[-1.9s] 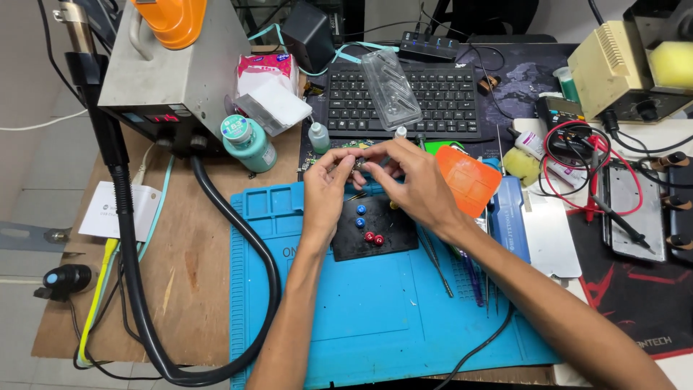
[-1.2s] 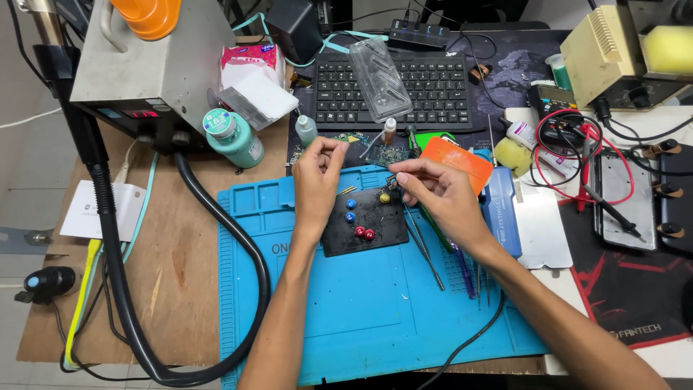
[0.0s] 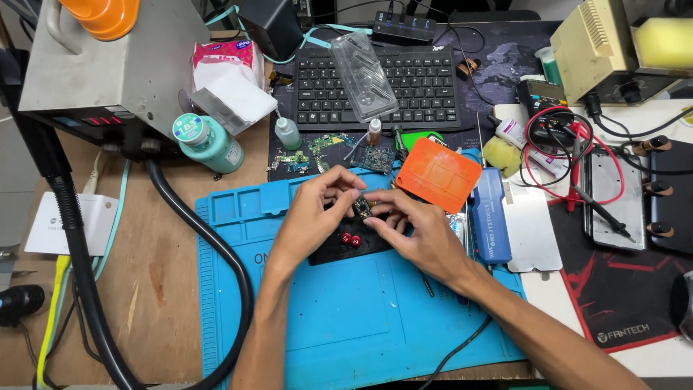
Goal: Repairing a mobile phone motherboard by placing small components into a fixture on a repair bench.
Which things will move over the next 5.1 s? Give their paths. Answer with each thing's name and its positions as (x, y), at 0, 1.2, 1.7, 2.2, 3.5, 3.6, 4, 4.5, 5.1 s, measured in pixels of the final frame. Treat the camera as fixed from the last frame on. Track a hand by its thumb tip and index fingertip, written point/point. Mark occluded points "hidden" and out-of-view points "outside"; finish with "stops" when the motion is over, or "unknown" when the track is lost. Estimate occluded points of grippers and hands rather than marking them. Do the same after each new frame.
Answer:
small narrow phone sub-board: (362, 207) (335, 160) (313, 164) (312, 169) hidden hidden hidden hidden (330, 159)
blue phone motherboard: (375, 159) (375, 159) (363, 170) (350, 174) (397, 167) (399, 163) (388, 199) (391, 200) (404, 212)
left hand: (356, 192)/(367, 187) (324, 150)/(324, 152) (323, 151)/(326, 155) (323, 158)/(329, 162) (349, 177)/(366, 154) (350, 175)/(363, 151) (366, 187)/(374, 167) (363, 189)/(375, 172) (390, 196)/(404, 181)
right hand: (371, 224)/(363, 195) (384, 180)/(392, 156) (381, 182)/(384, 159) (349, 194)/(373, 164) (406, 158)/(404, 154) (413, 153)/(409, 148) (403, 194)/(405, 161) (404, 218)/(414, 177) (404, 233)/(419, 191)

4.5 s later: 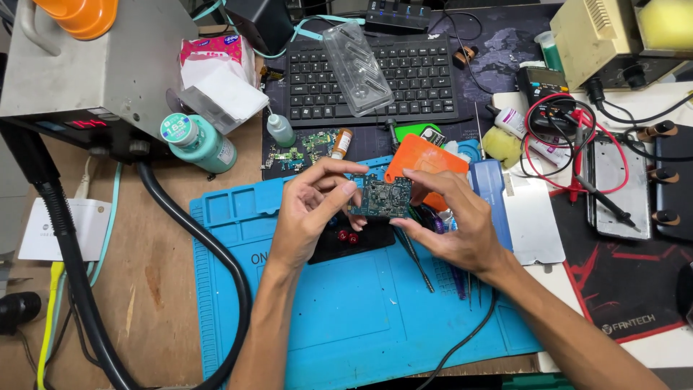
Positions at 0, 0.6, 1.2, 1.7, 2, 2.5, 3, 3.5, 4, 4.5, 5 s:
blue phone motherboard: (383, 197) (398, 210) (378, 203) (377, 205) (378, 205) (378, 203) (378, 204) (379, 205) (379, 207) (374, 210) (378, 192)
left hand: (354, 187)/(367, 169) (383, 193)/(397, 176) (339, 166)/(409, 182) (341, 169)/(406, 182) (341, 170)/(406, 183) (340, 171)/(403, 176) (352, 169)/(409, 189) (354, 171)/(407, 185) (364, 180)/(409, 185) (377, 179)/(377, 185) (352, 174)/(365, 176)
right hand: (398, 215)/(407, 173) (399, 230)/(413, 186) (388, 226)/(399, 176) (395, 219)/(401, 174) (396, 217)/(403, 174) (396, 218)/(405, 171) (394, 218)/(404, 173) (394, 220)/(404, 175) (391, 220)/(401, 174) (400, 206)/(397, 180) (388, 216)/(400, 165)

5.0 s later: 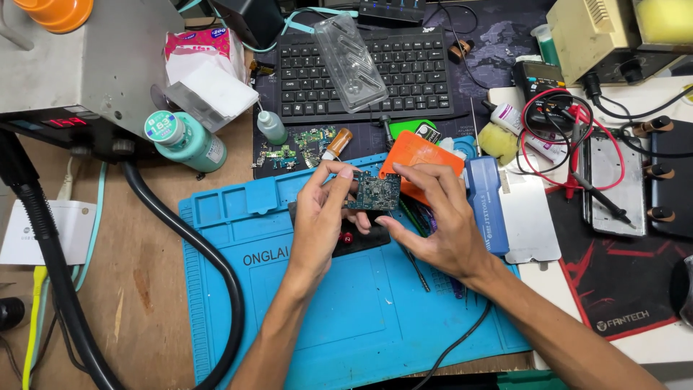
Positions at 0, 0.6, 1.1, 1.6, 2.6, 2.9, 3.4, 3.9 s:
blue phone motherboard: (374, 192) (372, 191) (371, 191) (371, 191) (371, 189) (371, 189) (378, 187) (389, 195)
left hand: (347, 173)/(360, 175) (345, 171)/(358, 175) (342, 171)/(357, 175) (342, 170)/(357, 176) (342, 170)/(357, 175) (343, 170)/(358, 175) (346, 170)/(353, 162) (362, 180)/(383, 188)
right hand: (385, 216)/(396, 165) (386, 212)/(394, 162) (386, 211)/(393, 163) (385, 212)/(393, 164) (385, 211)/(391, 163) (385, 211)/(391, 164) (386, 210)/(401, 164) (388, 218)/(409, 176)

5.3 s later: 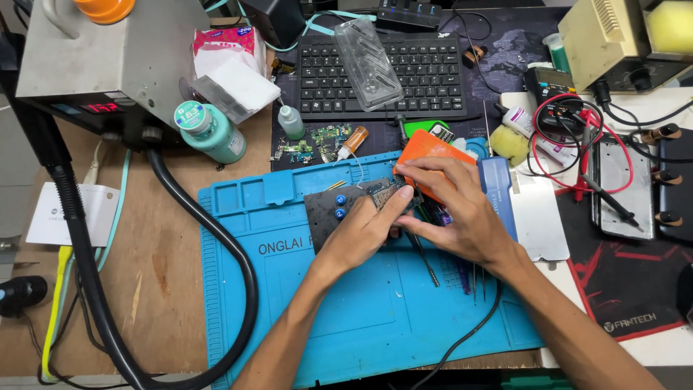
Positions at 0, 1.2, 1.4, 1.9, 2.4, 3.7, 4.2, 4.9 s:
small narrow phone sub-board: (328, 153) hidden hidden (306, 157) (295, 152) (346, 168) (363, 177) (377, 185)
blue phone motherboard: (388, 195) hidden hidden hidden hidden (386, 133) stops
small amber needle-tip bottle: (353, 142) (347, 147) (350, 146) (360, 126) hidden (359, 126) stops
left hand: (407, 182)/(400, 238) (334, 165)/(333, 167) (329, 158)/(329, 161) (311, 150)/(316, 152) (286, 156)/(299, 142) (340, 161)/(352, 154) (355, 166)/(360, 151) (366, 172)/(374, 162)
right hand: (398, 214)/(401, 168) (367, 152)/(358, 135) (360, 150)/(352, 145) (360, 138)/(364, 121) (340, 144)/(335, 144) (354, 167)/(351, 160) (375, 180)/(369, 177) (389, 183)/(386, 178)

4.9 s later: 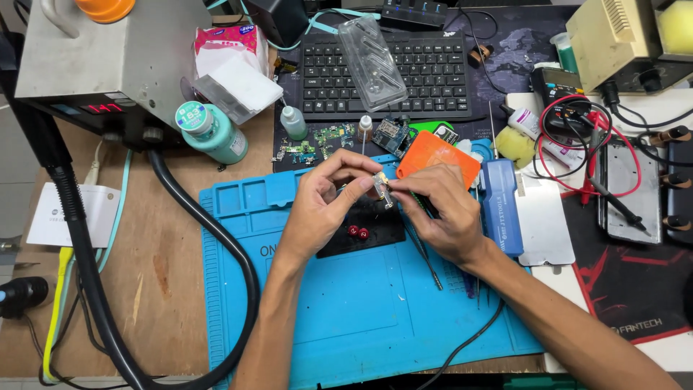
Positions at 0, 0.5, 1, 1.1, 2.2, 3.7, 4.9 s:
small narrow phone sub-board: (383, 191) (386, 183) (388, 184) (388, 184) (363, 217) (361, 202) (350, 213)
left hand: (372, 178)/(380, 167) (380, 179)/(386, 167) (380, 185)/(383, 160) (381, 186)/(383, 159) (364, 181)/(376, 170) (363, 177)/(372, 164) (342, 175)/(349, 172)
right hand: (395, 188)/(393, 184) (399, 188)/(397, 184) (398, 183)/(393, 176) (398, 182)/(393, 176) (372, 208)/(373, 202) (370, 215)/(369, 195) (359, 223)/(360, 205)

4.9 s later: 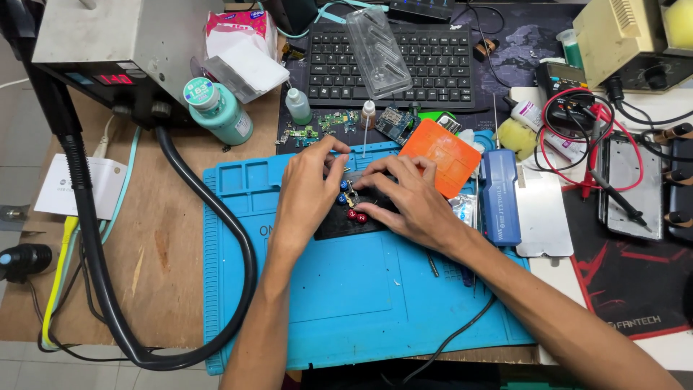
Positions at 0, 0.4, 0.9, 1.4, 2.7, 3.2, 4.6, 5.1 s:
left hand: (344, 156)/(352, 153) (334, 197)/(346, 177) (338, 204)/(346, 181) (339, 203)/(353, 177) (345, 209)/(350, 179) stops
right hand: (360, 206)/(360, 188) (359, 205)/(361, 187) (357, 204)/(360, 187) (356, 205)/(359, 187) (360, 201)/(360, 187) (360, 199)/(360, 187) (366, 185)/(358, 184) (371, 193)/(357, 189)

